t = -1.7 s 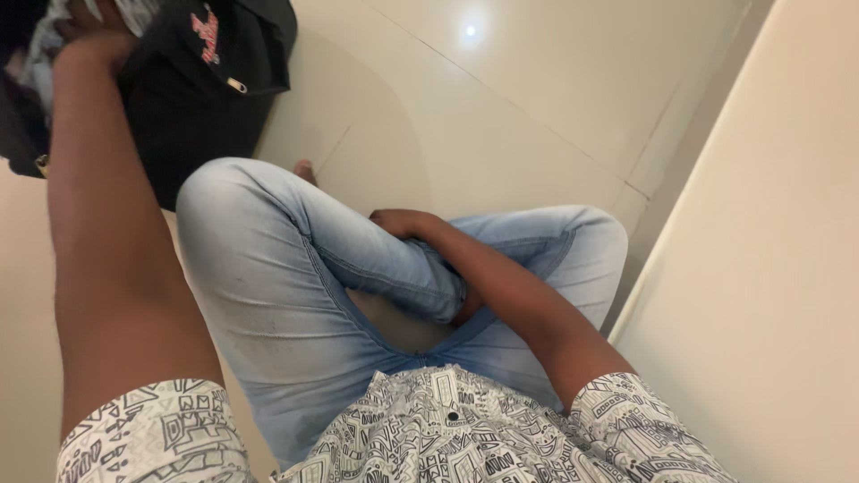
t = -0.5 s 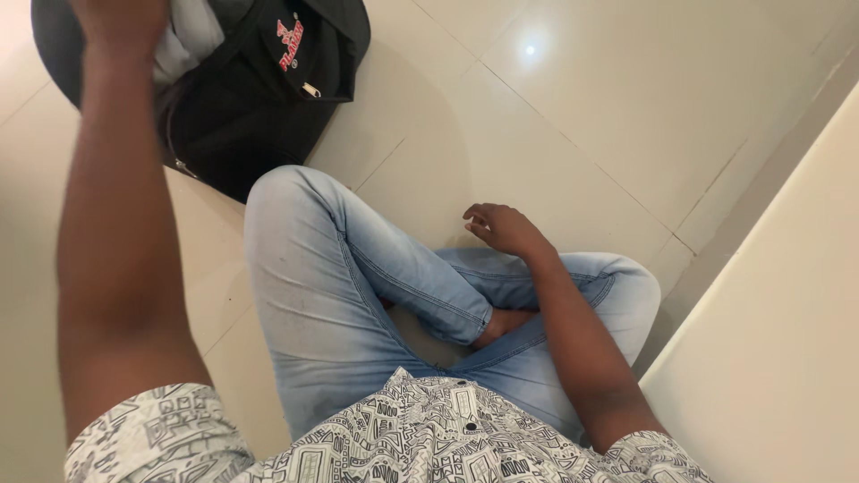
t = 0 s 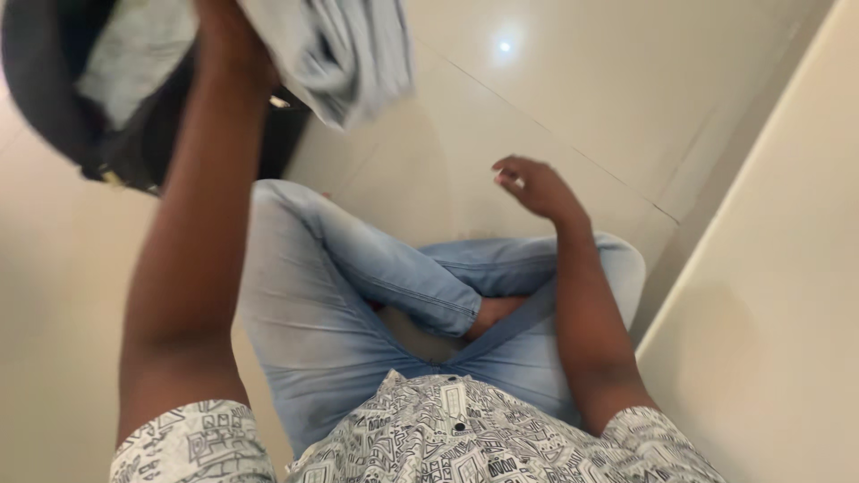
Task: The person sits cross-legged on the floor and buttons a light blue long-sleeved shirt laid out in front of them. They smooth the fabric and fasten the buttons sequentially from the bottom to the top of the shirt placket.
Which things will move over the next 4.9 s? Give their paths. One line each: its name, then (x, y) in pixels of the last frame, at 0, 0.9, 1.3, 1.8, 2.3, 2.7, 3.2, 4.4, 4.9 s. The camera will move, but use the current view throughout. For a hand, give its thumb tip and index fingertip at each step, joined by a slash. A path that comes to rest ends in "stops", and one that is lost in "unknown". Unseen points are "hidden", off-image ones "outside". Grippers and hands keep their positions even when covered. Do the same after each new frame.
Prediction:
light blue long-sleeved shirt: (336, 51) (463, 106) (466, 120) (466, 125) (462, 129) (459, 129) (452, 136) (442, 123) (424, 128)
left hand: (294, 22)/outside (434, 171)/(442, 123) (429, 168)/(442, 125) (425, 160)/(420, 115) (416, 158)/(445, 129) (435, 139)/(431, 120) (418, 128)/(382, 97) (433, 132)/(397, 144) (382, 57)/(373, 65)
right hand: (497, 180)/(497, 169) (489, 201)/(486, 154) (508, 164)/(492, 125) (461, 225)/(472, 199) (485, 154)/(460, 121) (491, 178)/(504, 164) (477, 185)/(497, 147) (469, 177)/(464, 168) (437, 187)/(440, 155)

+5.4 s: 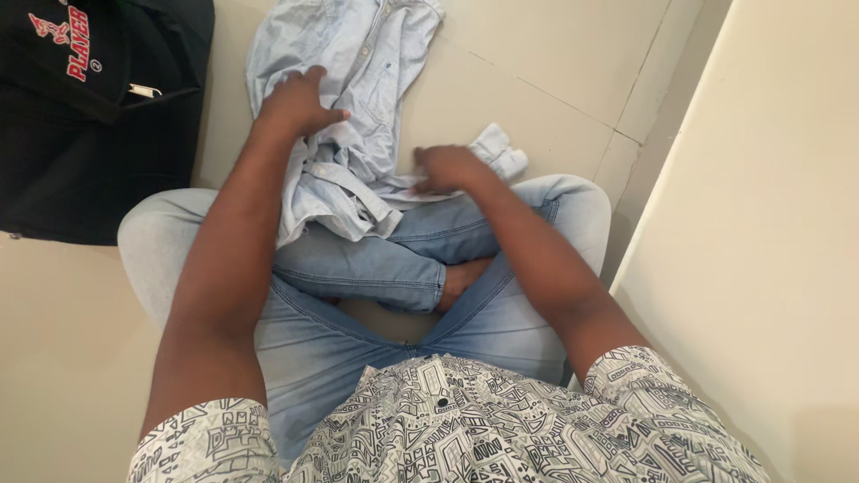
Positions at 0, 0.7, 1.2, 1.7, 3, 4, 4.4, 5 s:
light blue long-sleeved shirt: (352, 97) (377, 87) (382, 81) (416, 82) (409, 72) (414, 62) (404, 62) (440, 43)
left hand: (344, 116)/(316, 68) (326, 80)/(299, 57) (326, 102)/(293, 76) (332, 115)/(301, 82) (320, 104)/(300, 105) (335, 72)/(309, 43) (332, 74)/(311, 33) (343, 53)/(311, 20)
right hand: (416, 193)/(421, 163) (518, 71)/(532, 52) (436, 157)/(434, 128) (503, 107)/(520, 96) (516, 116)/(533, 105) (508, 85)/(536, 61) (496, 69)/(504, 72) (552, 14)/outside

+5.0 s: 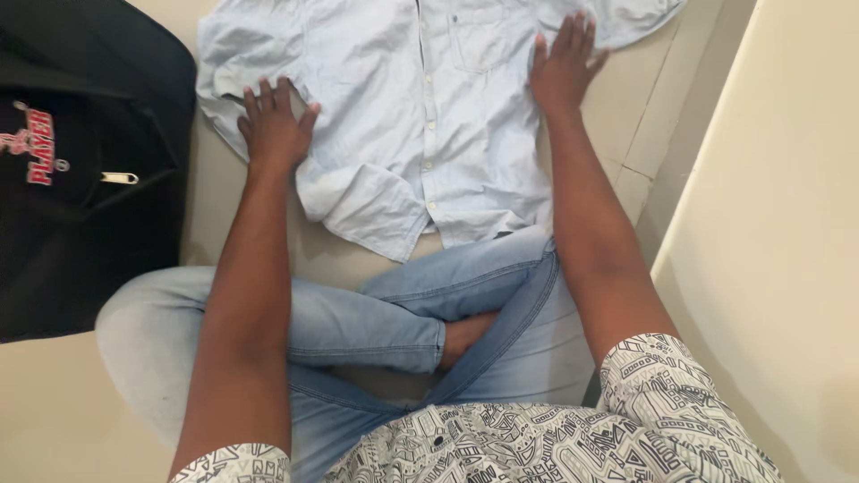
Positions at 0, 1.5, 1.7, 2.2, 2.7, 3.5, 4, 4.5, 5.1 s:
light blue long-sleeved shirt: (419, 83) (407, 128) (406, 130) (401, 135) (405, 135) (397, 112) (388, 92) (383, 107) (385, 108)
left hand: (318, 108)/(280, 77) (342, 169)/(318, 148) (416, 228)/(424, 215) (438, 230)/(439, 208) (408, 200)/(410, 203) (349, 134)/(311, 95) (258, 95)/(220, 50) (284, 143)/(261, 132) (294, 175)/(275, 182)
right hand: (536, 37)/(566, 14) (429, 199)/(444, 176) (446, 183)/(447, 180) (448, 159)/(445, 150) (440, 195)/(431, 193) (425, 186)/(435, 125) (418, 150)/(430, 103) (524, 112)/(522, 113) (532, 114)/(538, 117)

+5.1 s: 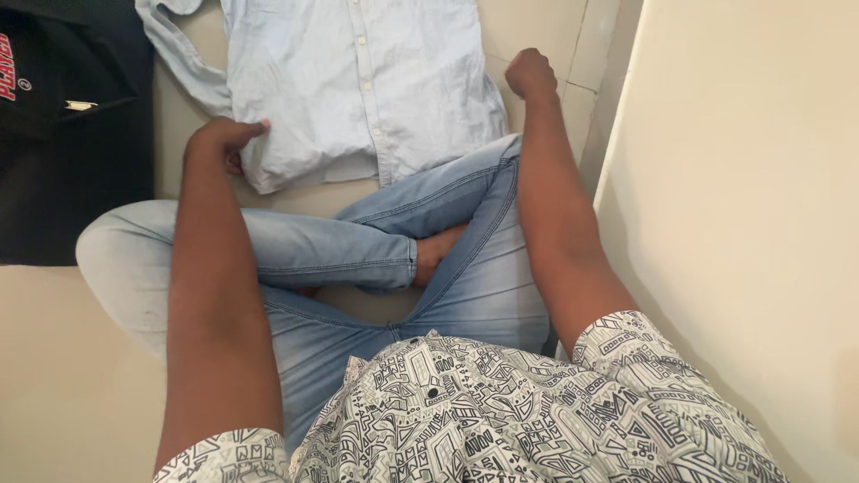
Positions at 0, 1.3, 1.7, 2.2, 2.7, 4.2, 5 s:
light blue long-sleeved shirt: (360, 60) (372, 72) (373, 71) (378, 72) (375, 70) (364, 63) outside
left hand: (267, 129)/(247, 139) (276, 110)/(226, 97) (242, 116)/(193, 104) (270, 124)/(220, 121) (325, 126)/(318, 109) (387, 170)/(352, 98) outside
right hand: (508, 67)/(514, 69) (452, 118)/(456, 54) (450, 114)/(451, 63) (390, 136)/(405, 129) (396, 164)/(398, 143) (400, 125)/(407, 50) (385, 98)/(385, 37)

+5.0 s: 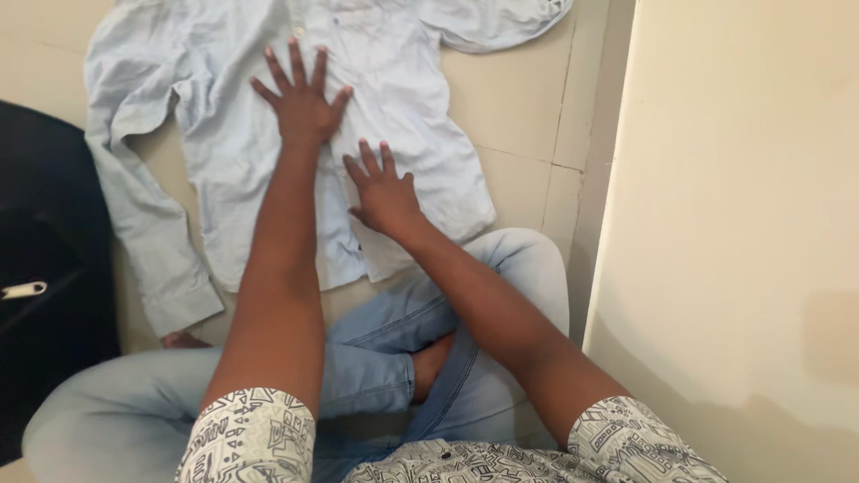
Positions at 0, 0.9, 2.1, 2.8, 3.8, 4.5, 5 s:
light blue long-sleeved shirt: (322, 114) (320, 110) (320, 172) (326, 199) (327, 198) (326, 185) (310, 163)
left hand: (352, 91)/(321, 48) (206, 89)/(178, 58) (312, 292)/(259, 229) (344, 288)/(346, 287) (343, 276)/(336, 270) (330, 268)/(280, 228) (358, 272)/(316, 215)
right hand: (354, 215)/(347, 157) (360, 233)/(362, 156) (428, 217)/(447, 180) (375, 286)/(375, 264) (373, 250)/(377, 240) (386, 213)/(402, 167) (426, 149)/(446, 122)

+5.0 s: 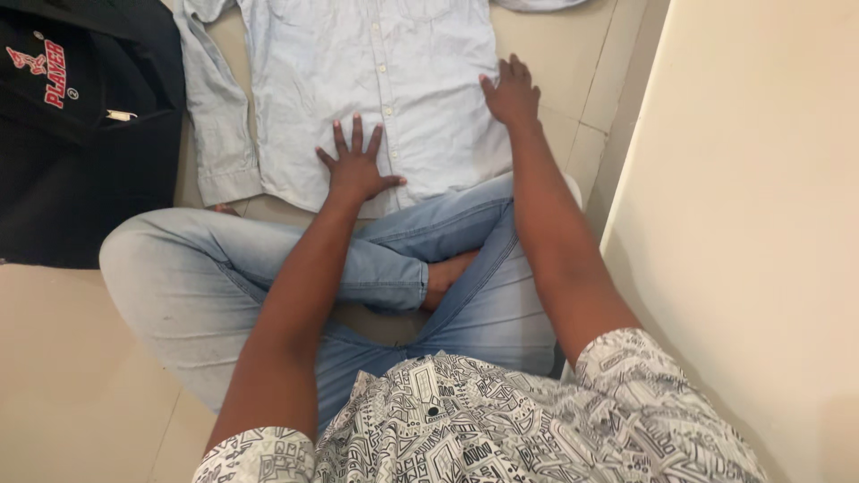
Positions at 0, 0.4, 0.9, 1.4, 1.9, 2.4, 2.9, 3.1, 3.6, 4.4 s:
light blue long-sleeved shirt: (378, 74) (384, 82) (381, 93) (375, 82) (388, 89) (387, 89) (385, 86) (387, 86) (384, 86) (387, 93)
left hand: (406, 179)/(377, 121) (406, 176)/(369, 122) (393, 163)/(387, 161) (391, 164)/(384, 156) (393, 164)/(388, 154) (384, 159)/(392, 150) (394, 153)/(392, 134) (393, 152)/(391, 142) stops
right hand: (482, 81)/(504, 60) (460, 123)/(484, 75) (430, 162)/(443, 153) (405, 178)/(414, 180) (409, 160)/(415, 156) (406, 160)/(408, 154) (408, 150)/(407, 148) stops

